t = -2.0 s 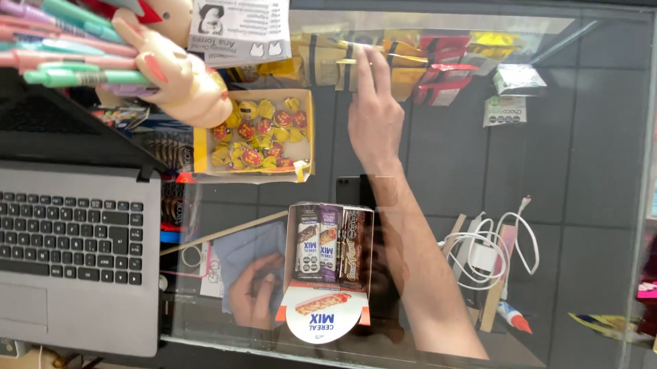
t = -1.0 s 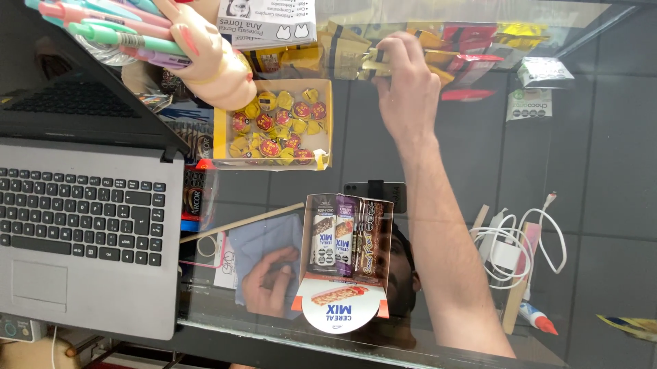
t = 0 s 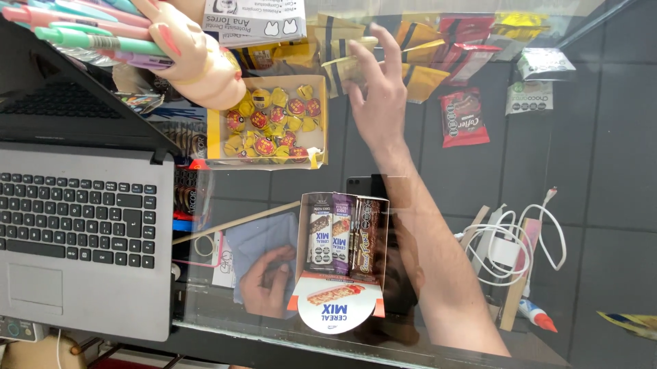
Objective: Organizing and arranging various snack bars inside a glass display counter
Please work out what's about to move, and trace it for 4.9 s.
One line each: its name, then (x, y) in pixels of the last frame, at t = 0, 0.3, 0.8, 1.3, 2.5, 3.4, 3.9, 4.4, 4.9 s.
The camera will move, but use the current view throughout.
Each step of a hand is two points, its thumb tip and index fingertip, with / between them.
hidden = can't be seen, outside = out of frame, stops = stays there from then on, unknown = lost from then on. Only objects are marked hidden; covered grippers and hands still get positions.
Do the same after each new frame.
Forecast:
pale yellow snack packets: (347, 70) (340, 68) (341, 73) (332, 74) (337, 72) (340, 76) (343, 73) stops
left hand: (284, 268)/(288, 250) (284, 268)/(289, 250) (283, 269)/(288, 250) (253, 227)/(241, 207) (277, 172)/(175, 169) (278, 179)/(178, 170) (279, 231)/(204, 216) (269, 329)/(236, 315) (284, 286)/(252, 266)
right hand: (355, 82)/(350, 48) (346, 84)/(344, 48) (336, 88)/(354, 67) (337, 84)/(338, 71) (326, 104)/(318, 93) (333, 111)/(321, 81) (363, 89)/(367, 67) (417, 96)/(449, 65) (397, 95)/(437, 59)

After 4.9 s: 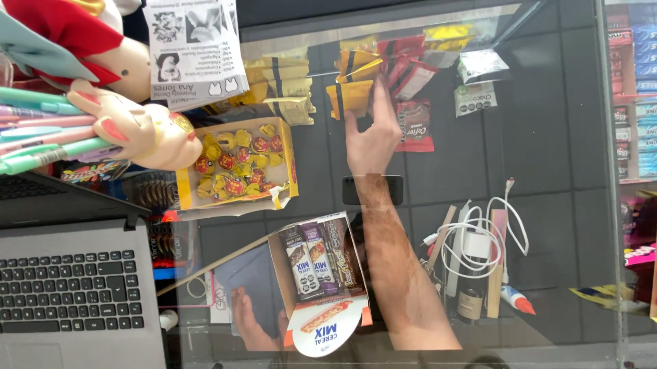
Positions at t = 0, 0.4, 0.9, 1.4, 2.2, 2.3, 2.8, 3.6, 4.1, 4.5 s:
orange snack packets: (353, 92) (349, 88) (342, 87) (330, 88) stops
bunch of red snack packets: (411, 77) (411, 77) (411, 77) (411, 77) (411, 77) (411, 77) (411, 77) (398, 80) (387, 80) (370, 83)
left hand: (278, 310)/(243, 297) (280, 310)/(248, 294) (281, 309)/(250, 293) (278, 305)/(249, 290) (276, 303)/(248, 289) (278, 304)/(248, 289) (279, 302)/(250, 287) stops
right hand: (350, 113)/(379, 77) (333, 109)/(381, 67) (330, 108)/(366, 65) (340, 112)/(356, 64) (346, 112)/(348, 82) (331, 106)/(353, 75) (344, 109)/(346, 89) (391, 98)/(418, 74) (372, 99)/(412, 61) (363, 102)/(396, 64)

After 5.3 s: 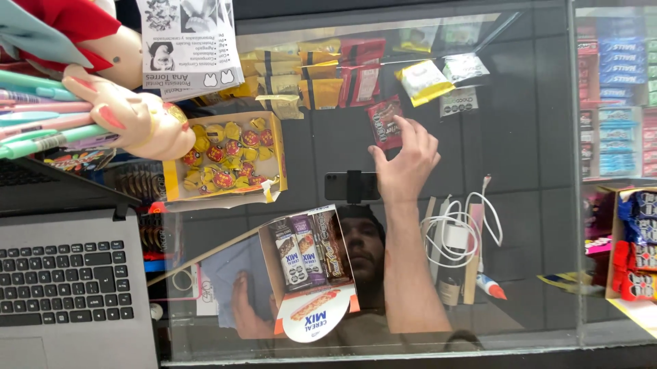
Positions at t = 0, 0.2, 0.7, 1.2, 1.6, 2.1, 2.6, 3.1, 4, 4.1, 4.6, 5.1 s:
red Cofler packet: (387, 124) (381, 130) (362, 98) stops
yellow and white Chocoarroz packet: (424, 82) (424, 82) (424, 82) (424, 82) (424, 82) (427, 81) (446, 149) (478, 151) (485, 154) (484, 153) (473, 156) (439, 141)
silver and white Chocoarroz packet: (465, 69) (465, 69) (465, 69) (465, 69) (465, 69) (465, 69) (465, 69) (465, 69) (466, 69) (461, 72) (433, 163) (427, 160)
white and green Chocoarroz packet: (459, 100) (459, 100) (459, 100) (459, 100) (459, 100) (459, 100) (459, 100) (459, 100) (459, 100) (464, 106) (433, 188) (427, 180)
left hand: (267, 293)/(242, 279) (270, 293)/(241, 278) (266, 293)/(242, 279) (267, 294)/(241, 277) (269, 295)/(242, 278) (269, 300)/(238, 283) (310, 359)/(304, 332) (415, 192)/(422, 167) (468, 120)/(477, 52) (465, 124)/(472, 70) (436, 209)/(441, 152) (403, 193)/(417, 144)
right hand: (371, 149)/(393, 120) (379, 149)/(387, 120) (346, 114)/(382, 79) (354, 104)/(372, 93) (422, 123)/(430, 83) (433, 95)/(421, 87) (448, 165)/(447, 161) (470, 173)/(467, 164) (471, 184)/(469, 177) (471, 182)/(468, 176) (469, 162)/(473, 164) (456, 146)/(448, 152)

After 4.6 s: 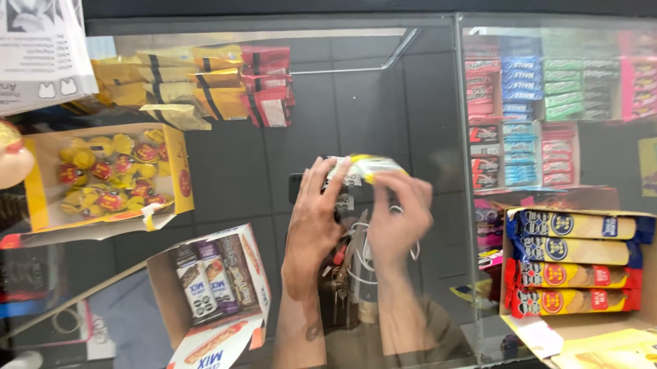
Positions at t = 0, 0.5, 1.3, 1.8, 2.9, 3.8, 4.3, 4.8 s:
yellow and white Chocoarroz packet: (376, 168) (343, 152) (373, 75) (374, 50) stops
silver and white Chocoarroz packet: (344, 174) (338, 172) (370, 93) (373, 74) (372, 78) stops
white and green Chocoarroz packet: (344, 201) (337, 192) (369, 106) (371, 86) (373, 89) stops
left hand: (351, 222)/(350, 163) (318, 206)/(322, 155) (368, 115)/(357, 71) (356, 96)/(344, 50) (377, 85)/(348, 50) (352, 122)/(335, 88) outside/(341, 354) outside
right hand: (372, 174)/(374, 177) (358, 158)/(351, 164) (353, 212)/(367, 184) (334, 346)/(335, 311) (337, 328)/(337, 317) (328, 332)/(329, 317) outside outside

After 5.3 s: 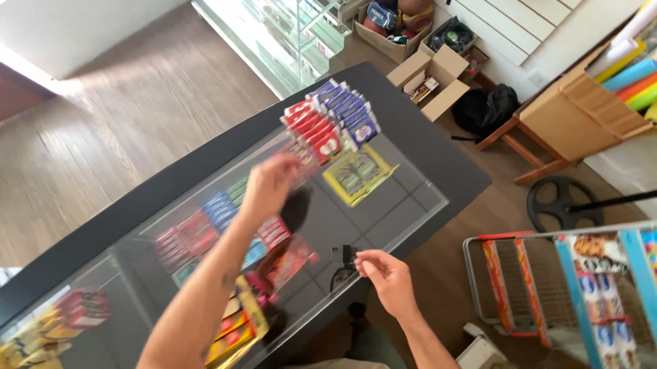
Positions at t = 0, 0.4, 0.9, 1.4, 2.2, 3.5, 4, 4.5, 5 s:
stack of red and silver snack bars: (313, 131) (315, 138) (316, 136) (326, 146) (339, 165) (330, 271) outside outside outside
left hand: (288, 171)/(299, 164) (303, 114)/(300, 100) (303, 122)/(300, 113) (313, 127)/(316, 131) (319, 157)/(316, 162) (317, 290)/(292, 269) outside outside outside
right hand: (365, 261)/(357, 256) (354, 177)/(350, 165) (339, 151)/(344, 141) (338, 154)/(347, 141) (347, 164)/(356, 153) (334, 268)/(320, 260) outside outside outside

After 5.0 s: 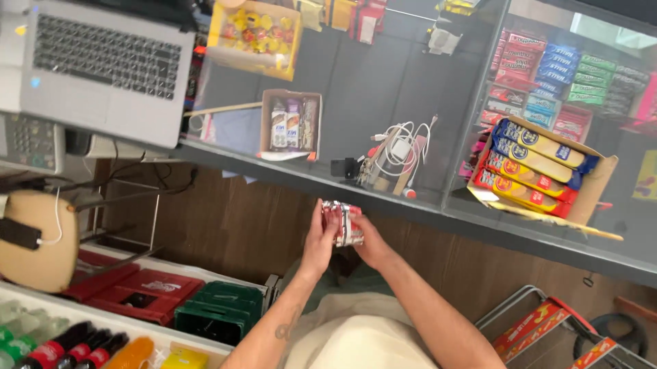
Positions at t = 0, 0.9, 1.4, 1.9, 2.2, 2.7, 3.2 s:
stack of red and silver snack bars: (342, 223) (402, 74) (387, 31) (391, 32) (392, 27) (389, 24) (387, 22)
left hand: (334, 220)/(318, 203) (361, 109)/(353, 81) (371, 57)/(366, 36) (378, 61)/(374, 37) (377, 57)/(373, 37) (376, 49)/(369, 31) (371, 44)/(368, 30)
right hand: (346, 215)/(342, 213) (404, 81)/(407, 65) (372, 47)/(399, 13) (385, 55)/(407, 7) (384, 51)/(415, 3) (377, 50)/(411, 8) (371, 50)/(411, 14)

